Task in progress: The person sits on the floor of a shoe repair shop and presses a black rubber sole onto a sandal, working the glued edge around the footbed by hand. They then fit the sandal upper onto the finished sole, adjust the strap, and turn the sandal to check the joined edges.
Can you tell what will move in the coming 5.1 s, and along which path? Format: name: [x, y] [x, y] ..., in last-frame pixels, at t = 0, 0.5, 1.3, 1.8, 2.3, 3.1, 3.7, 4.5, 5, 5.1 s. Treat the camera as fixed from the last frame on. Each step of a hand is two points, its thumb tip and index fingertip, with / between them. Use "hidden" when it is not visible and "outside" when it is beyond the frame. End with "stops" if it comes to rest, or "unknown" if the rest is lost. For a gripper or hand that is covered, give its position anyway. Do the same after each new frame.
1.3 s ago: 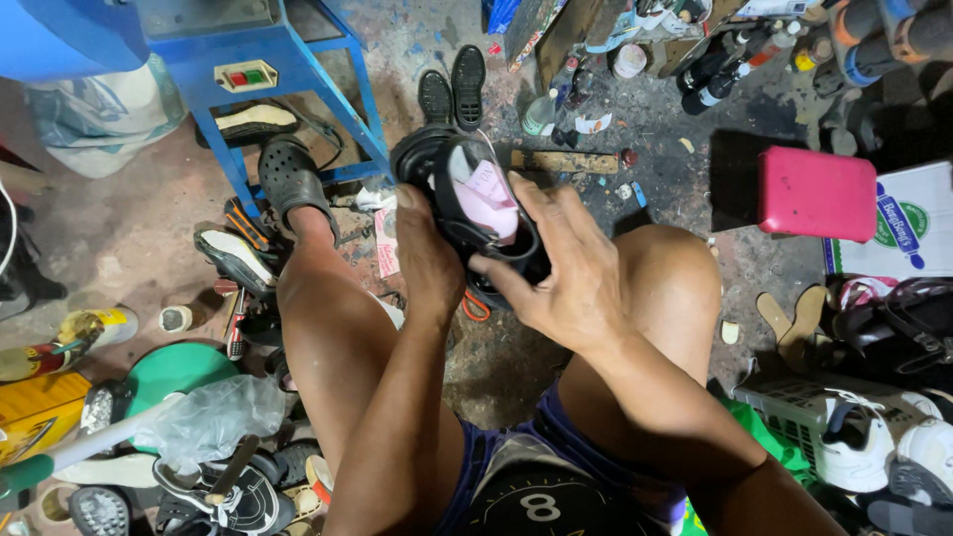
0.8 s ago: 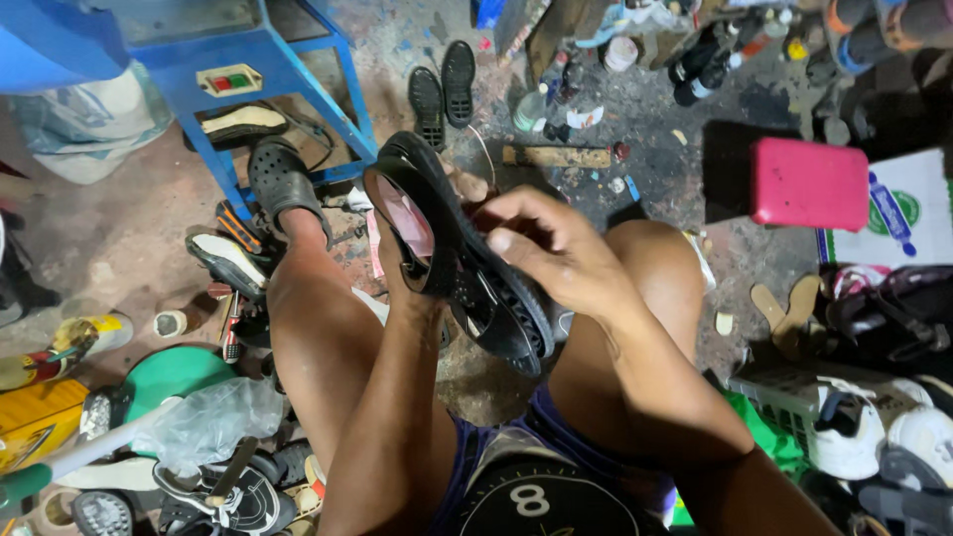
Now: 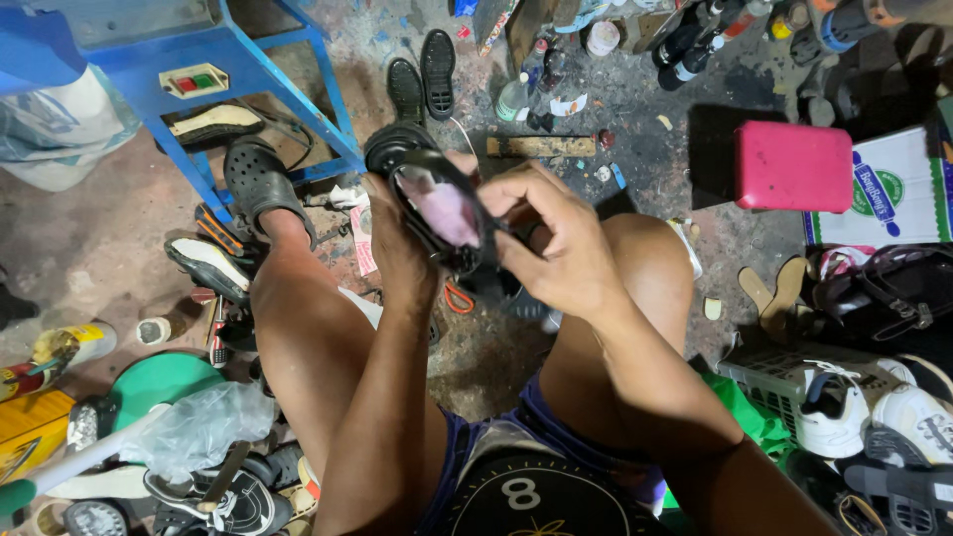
black sandal with pink stuffing: [447, 220] [445, 220] [400, 239] [412, 229] [449, 231] [461, 225] [466, 234] [400, 220] [359, 226] [354, 226]
left hand: [367, 183]/[432, 162] [367, 186]/[421, 168] [327, 202]/[403, 179] [344, 200]/[439, 188] [365, 192]/[453, 181] [377, 194]/[435, 156] [383, 189]/[440, 154] [299, 182]/[356, 146] [244, 201]/[286, 157] [245, 200]/[283, 156]
right hand: [496, 241]/[483, 201] [479, 217]/[479, 195] [458, 284]/[436, 243] [470, 263]/[449, 234] [481, 217]/[500, 216] [489, 216]/[479, 196] [499, 211]/[488, 200] [500, 210]/[463, 194] [448, 283]/[450, 253] [448, 272]/[450, 250]

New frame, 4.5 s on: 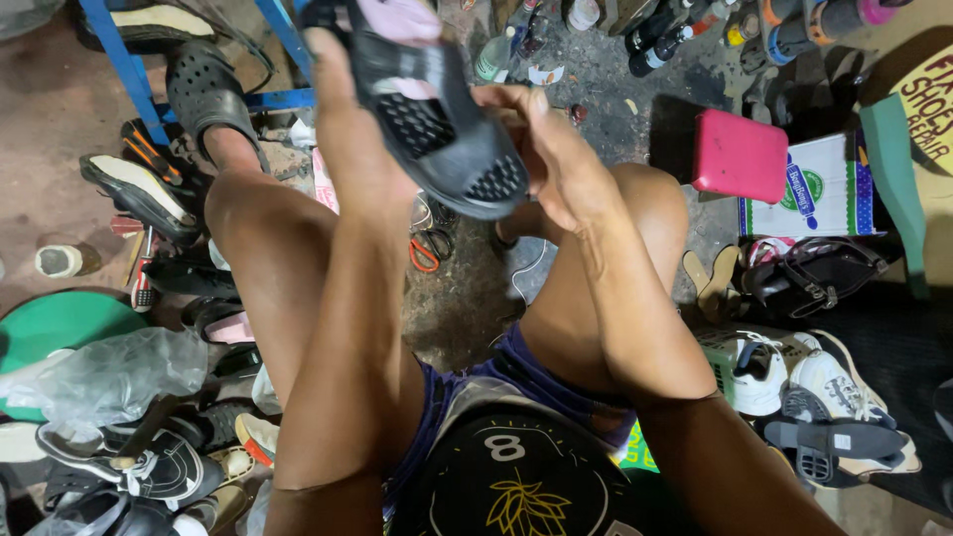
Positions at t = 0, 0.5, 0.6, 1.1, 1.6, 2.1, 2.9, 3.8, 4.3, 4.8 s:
black sandal with pink stuffing: [417, 101] [372, 100] [365, 102] [342, 93] [327, 98] [307, 99] [291, 104] [303, 120] [281, 116] [280, 92]
left hand: [311, 30]/[379, 2] [238, 46]/[293, 3] [237, 46]/[287, 4] [171, 40]/outside [140, 64]/outside [110, 69]/[207, 8] [105, 85]/[203, 20] [80, 91]/outside [130, 34]/outside [57, 58]/outside
right hand: [532, 96]/[481, 91] [460, 181]/[469, 145] [462, 169]/[467, 143] [477, 152]/[478, 115] [473, 154]/[478, 143] [426, 222]/[467, 137] [468, 180]/[463, 134] [411, 250]/[451, 155] [400, 254]/[443, 177] [401, 240]/[435, 142]

